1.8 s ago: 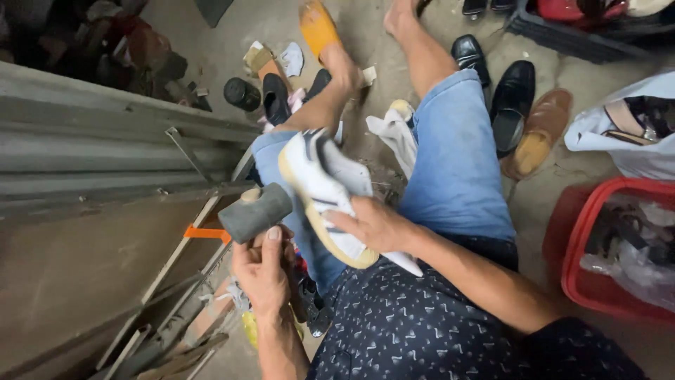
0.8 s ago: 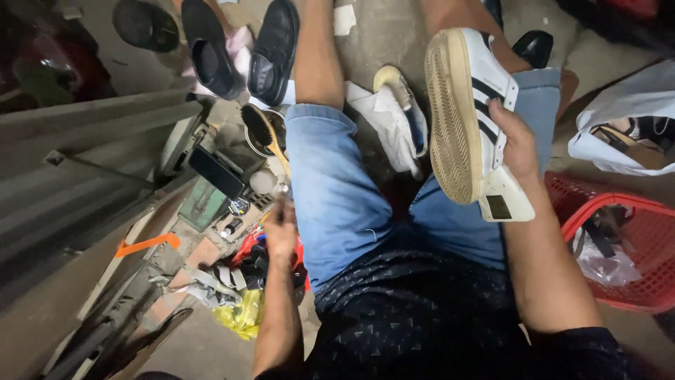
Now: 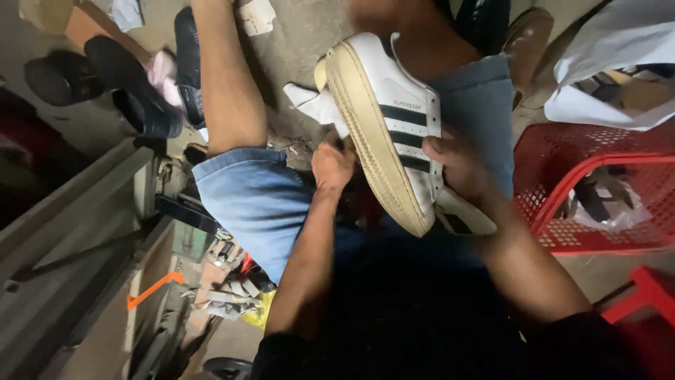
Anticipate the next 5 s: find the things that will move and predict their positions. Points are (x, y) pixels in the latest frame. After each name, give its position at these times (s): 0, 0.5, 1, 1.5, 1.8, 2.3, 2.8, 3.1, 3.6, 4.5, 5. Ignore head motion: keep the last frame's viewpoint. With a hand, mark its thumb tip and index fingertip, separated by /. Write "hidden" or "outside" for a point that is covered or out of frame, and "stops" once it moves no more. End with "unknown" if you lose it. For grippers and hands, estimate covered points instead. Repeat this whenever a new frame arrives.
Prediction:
white sneaker with black stripes: (390, 132) (396, 147) (402, 164) (384, 186) (305, 214) (286, 201) (293, 191) (283, 198) (288, 193) (312, 226) (277, 235)
gray rubber mallet: hidden hidden hidden hidden hidden hidden hidden hidden (328, 207) (259, 279) (282, 297)
white towel: (320, 107) (220, 148) (242, 226) (286, 201) (270, 148) stops
left hand: (351, 145)/(343, 136) (146, 182)/(128, 163) (290, 291)/(305, 288) (276, 263)/(262, 245) (287, 241)/(289, 234) (317, 225)/(319, 229) (351, 204)/(349, 208) (339, 200)/(343, 205) (332, 218)/(331, 217) (275, 289)/(276, 286) (305, 307)/(255, 285)
right hand: (426, 140)/(403, 128) (417, 140)/(395, 146) (419, 151)/(397, 160) (380, 179)/(375, 179) (317, 239)/(309, 219) (293, 215)/(291, 209) (306, 214)/(306, 211) (296, 221)/(296, 220) (295, 202)/(292, 197) (305, 238)/(309, 220) (289, 233)/(283, 235)

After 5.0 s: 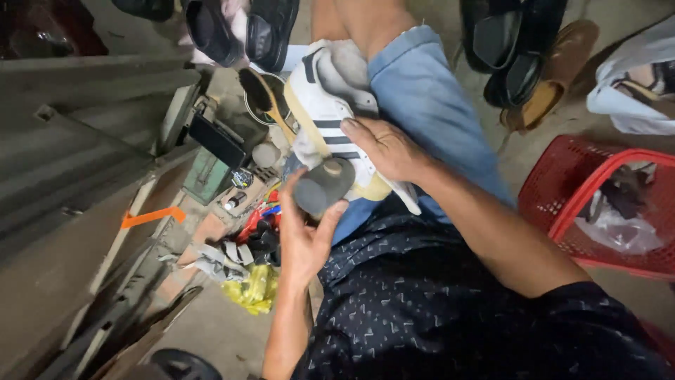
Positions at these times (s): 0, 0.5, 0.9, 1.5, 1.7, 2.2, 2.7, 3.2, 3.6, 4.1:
white sneaker with black stripes: (332, 127) (331, 120) (333, 114) (332, 136) (336, 142) (329, 141) (325, 154) (324, 141) (325, 135) (320, 92)
gray rubber mallet: (323, 188) (259, 169) (272, 128) (267, 143) (290, 140) (266, 129) (231, 121) (251, 123) (264, 142) (243, 160)
left hand: (343, 204)/(299, 168) (288, 170)/(217, 159) (290, 142)/(232, 119) (298, 153)/(237, 127) (317, 154)/(270, 129) (301, 136)/(276, 129) (254, 136)/(232, 114) (276, 137)/(269, 149) (282, 164)/(279, 171) (261, 186)/(258, 171)
right hand: (349, 119)/(334, 135) (343, 119)/(332, 113) (338, 139)/(328, 117) (334, 155)/(327, 127) (335, 155)/(325, 120) (336, 158)/(320, 127) (316, 153)/(301, 125) (304, 127)/(304, 106) (325, 143)/(328, 148) (315, 85)/(315, 86)

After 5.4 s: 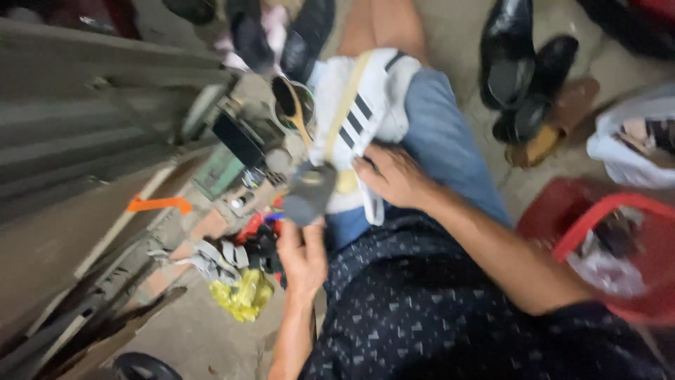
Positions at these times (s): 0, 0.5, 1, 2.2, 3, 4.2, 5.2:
white sneaker with black stripes: (359, 116) (350, 143) (370, 156) (370, 91) (384, 135) (354, 132) (347, 175)
gray rubber mallet: (310, 194) (231, 224) (311, 205) (334, 115) (332, 213) (284, 120) (267, 188)
left hand: (315, 224)/(309, 211) (257, 244)/(270, 249) (310, 238)/(310, 234) (342, 140)/(335, 148) (330, 236)/(335, 235) (286, 147)/(298, 159) (279, 211)/(284, 185)
right hand: (354, 159)/(355, 163) (348, 135)/(344, 147) (369, 127)/(350, 132) (372, 84)/(377, 99) (379, 156)/(374, 143) (364, 155)/(369, 162) (359, 240)/(353, 210)

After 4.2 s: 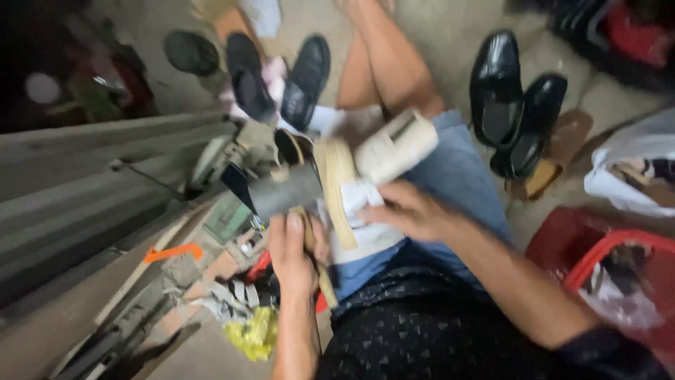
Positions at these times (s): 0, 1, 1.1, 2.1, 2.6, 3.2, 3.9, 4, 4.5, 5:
white sneaker with black stripes: (353, 195) (349, 235) (356, 254) (360, 236) (392, 208) (384, 211) (384, 209) (374, 209) (349, 222) (375, 248)
gray rubber mallet: (287, 191) (274, 259) (283, 250) (294, 251) (340, 241) (325, 192) (333, 197) (320, 184) (263, 252) (331, 273)
left hand: (290, 217)/(302, 226) (285, 281)/(290, 253) (284, 272)/(293, 247) (302, 270)/(304, 252) (350, 259)/(319, 233) (335, 207)/(317, 188) (348, 215)/(315, 186) (332, 200)/(308, 177) (284, 269)/(310, 303) (341, 293)/(317, 257)
right hand: (363, 218)/(368, 222) (362, 300)/(356, 267) (411, 345)/(362, 288) (360, 239)/(354, 256) (376, 198)/(382, 194) (375, 210)/(367, 208) (369, 162)/(371, 160) (355, 170)/(356, 169) (354, 255)/(344, 238) (380, 267)/(365, 235)

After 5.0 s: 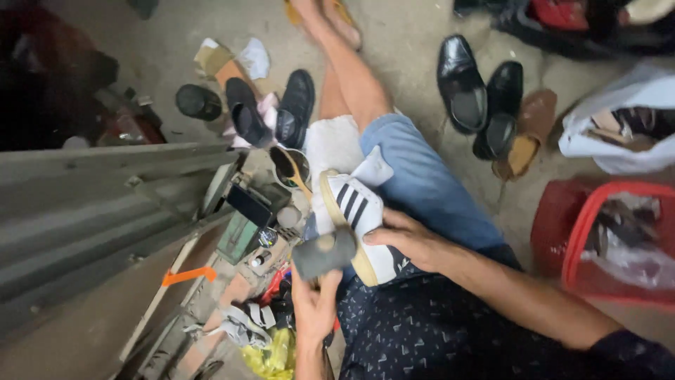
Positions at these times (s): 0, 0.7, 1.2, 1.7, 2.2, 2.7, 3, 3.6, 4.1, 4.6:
white sneaker with black stripes: (361, 224) (354, 228) (359, 226) (358, 221) (351, 195) (357, 195) (358, 195) (384, 186) (394, 185) (377, 201)
gray rubber mallet: (324, 253) (320, 249) (297, 219) (290, 179) (272, 187) (287, 209) (292, 213) (299, 202) (314, 200) (290, 204)
left hand: (335, 269)/(311, 242) (340, 260)/(306, 243) (310, 227)/(295, 221) (295, 184)/(290, 182) (273, 196)/(304, 224) (296, 221)/(308, 245) (315, 229)/(314, 237) (318, 208)/(320, 219) (337, 205)/(331, 215) (294, 202)/(307, 215)
right hand: (367, 239)/(352, 216) (340, 213)/(336, 199) (343, 222)/(344, 204) (355, 213)/(348, 187) (371, 224)/(352, 209) (353, 205)/(343, 177) (372, 189)/(347, 160) (421, 159)/(395, 167) (421, 142)/(400, 156) (416, 182)/(410, 180)

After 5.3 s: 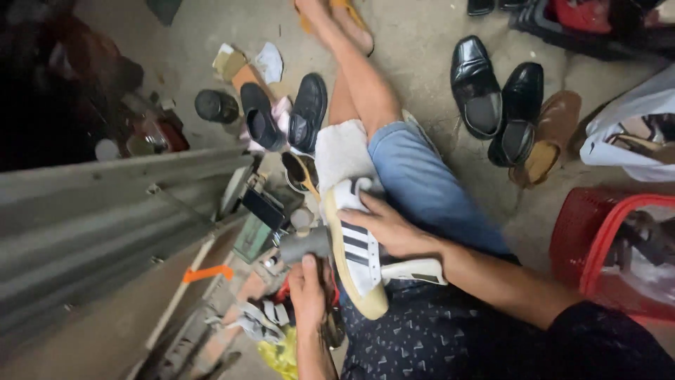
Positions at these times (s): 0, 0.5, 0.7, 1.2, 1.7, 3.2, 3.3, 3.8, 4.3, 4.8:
white sneaker with black stripes: (356, 248) (356, 231) (354, 238) (318, 267) (341, 265) (408, 283) (405, 281) (362, 222) (349, 220) (342, 216)
gray rubber mallet: (304, 247) (290, 234) (278, 234) (236, 311) (263, 314) (295, 337) (295, 339) (317, 307) (321, 252) (336, 276)
left hand: (308, 254)/(317, 283) (296, 244)/(312, 271) (285, 245)/(303, 271) (240, 341)/(276, 315) (271, 350)/(309, 341) (319, 369)/(297, 330) (322, 373)/(288, 323) (324, 326)/(315, 305) (333, 262)/(302, 243) (351, 286)/(317, 266)
right hand: (340, 213)/(336, 203) (349, 233)/(337, 210) (345, 243)/(334, 218) (322, 325)/(298, 289) (338, 305)/(334, 284) (421, 348)/(418, 325) (418, 345)/(439, 323) (370, 295)/(371, 284) (367, 272)/(367, 250) (357, 236)/(351, 226)

